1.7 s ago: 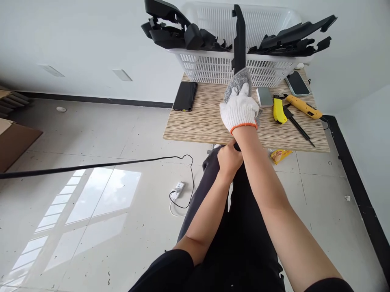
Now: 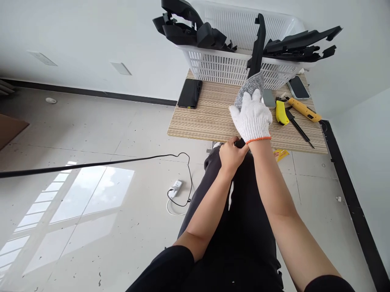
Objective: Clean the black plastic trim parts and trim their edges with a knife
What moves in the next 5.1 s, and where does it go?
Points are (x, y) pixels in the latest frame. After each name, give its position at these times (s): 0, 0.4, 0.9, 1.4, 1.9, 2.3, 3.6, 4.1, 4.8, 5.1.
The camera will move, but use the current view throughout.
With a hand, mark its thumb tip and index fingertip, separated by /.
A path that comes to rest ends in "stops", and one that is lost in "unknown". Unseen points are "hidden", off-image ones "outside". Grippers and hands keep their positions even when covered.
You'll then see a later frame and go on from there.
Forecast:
long black plastic trim part: (255, 67) (254, 63) (253, 68) (256, 68) (257, 63) (255, 65) (257, 68) (258, 67) (249, 80) (247, 81)
grey cleaning cloth: (250, 88) (249, 85) (248, 88) (255, 85) (253, 82) (251, 84) (252, 87) (250, 93) (248, 102) (249, 118)
left hand: (248, 142)/(242, 145) (251, 140)/(244, 144) (253, 142)/(244, 145) (254, 144)/(244, 146) (252, 143)/(243, 145) (250, 145)/(244, 145) (247, 146)/(243, 144) (247, 146)/(242, 143) (246, 149)/(243, 150) (237, 149)/(234, 153)

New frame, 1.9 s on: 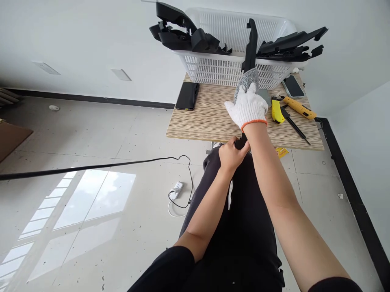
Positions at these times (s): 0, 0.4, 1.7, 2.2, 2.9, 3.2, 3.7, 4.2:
long black plastic trim part: (250, 64) (248, 66) (250, 69) (251, 68) (243, 80) (241, 82) (240, 78) (244, 81)
grey cleaning cloth: (247, 83) (245, 84) (246, 87) (245, 93) (243, 102) (245, 117) (240, 98) (241, 107)
left hand: (248, 142)/(241, 144) (247, 143)/(241, 144) (244, 145)/(241, 143) (244, 144)/(240, 142) (243, 148)/(240, 149) (235, 148)/(232, 152) (240, 147)/(238, 147) (238, 146)/(238, 146)

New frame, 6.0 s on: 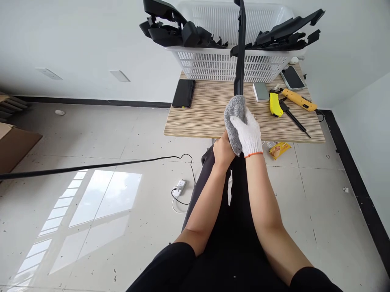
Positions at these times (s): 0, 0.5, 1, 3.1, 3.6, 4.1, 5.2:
long black plastic trim part: (239, 73) (240, 75) (240, 77) (257, 61) (255, 59) (232, 80) (230, 84)
grey cleaning cloth: (234, 116) (237, 125) (239, 135) (219, 117) stops
black caliper: (292, 117) (292, 117) (292, 117) (291, 115) (292, 110) (293, 103) (246, 74)
right hand: (234, 116)/(240, 104) (225, 140)/(228, 125) (233, 144)/(242, 128) (289, 116)/(295, 119) unknown

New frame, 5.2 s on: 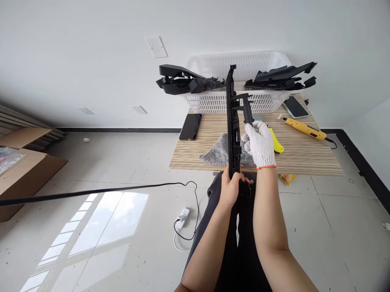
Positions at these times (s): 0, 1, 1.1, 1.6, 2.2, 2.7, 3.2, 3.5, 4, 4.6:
long black plastic trim part: (233, 122) (234, 121) (234, 122) (238, 120) (236, 121) (235, 121) (239, 103) outside (183, 51) (186, 63)
black caliper: (248, 115) (249, 116) (250, 117) (270, 125) (254, 165) (259, 162) (279, 160) (281, 161) (277, 161) (271, 159)
left hand: (240, 174)/(241, 167) (242, 174)/(242, 168) (242, 173)/(242, 167) (240, 173)/(240, 169) (239, 173)/(239, 172) (241, 172)/(239, 171) (224, 171)/(218, 156) (98, 85)/(97, 60) (171, 47)/(170, 49) (175, 42)/(162, 51)
right hand: (246, 124)/(250, 127) (246, 127)/(253, 119) (247, 127)/(254, 122) (265, 141)/(273, 137) (252, 174)/(257, 179) (257, 175)/(259, 175) (271, 174)/(270, 171) (273, 174)/(271, 172) (269, 170)/(266, 171) (264, 169)/(261, 169)

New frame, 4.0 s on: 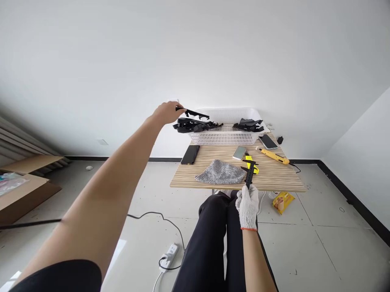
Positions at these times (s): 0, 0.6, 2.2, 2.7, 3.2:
black caliper: (249, 176) (246, 176) hidden (259, 168) (262, 172)
long black plastic trim part: hidden hidden (189, 89) (182, 180) (220, 178)
left hand: (186, 111)/(184, 111) (187, 108)/(179, 111) outside/(167, 21) (194, 88)/(188, 113) (199, 152)/(191, 148)

